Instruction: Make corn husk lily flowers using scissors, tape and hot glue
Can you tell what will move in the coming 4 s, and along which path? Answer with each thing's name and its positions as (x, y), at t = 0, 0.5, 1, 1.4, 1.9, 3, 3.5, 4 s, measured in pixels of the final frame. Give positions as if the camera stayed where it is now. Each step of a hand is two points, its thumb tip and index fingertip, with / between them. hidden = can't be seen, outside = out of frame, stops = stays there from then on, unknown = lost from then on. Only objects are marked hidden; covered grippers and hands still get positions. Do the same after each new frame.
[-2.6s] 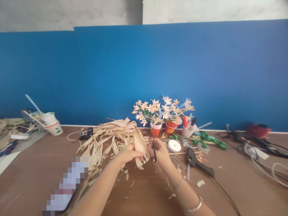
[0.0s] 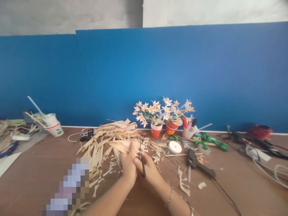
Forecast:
black-handled scissors: (142, 158) (141, 156) (142, 157) (142, 157) (143, 157) (146, 161) stops
wide dried corn husk: hidden (124, 143) (123, 136) (123, 135) (124, 134) (127, 133) (127, 133) hidden
right hand: (133, 161)/(134, 158) (133, 158)/(138, 163) (136, 159)/(139, 165) (136, 158)/(139, 163) (136, 159)/(141, 164) (140, 167)/(143, 170) (141, 169)/(143, 170) (141, 171)/(143, 171)

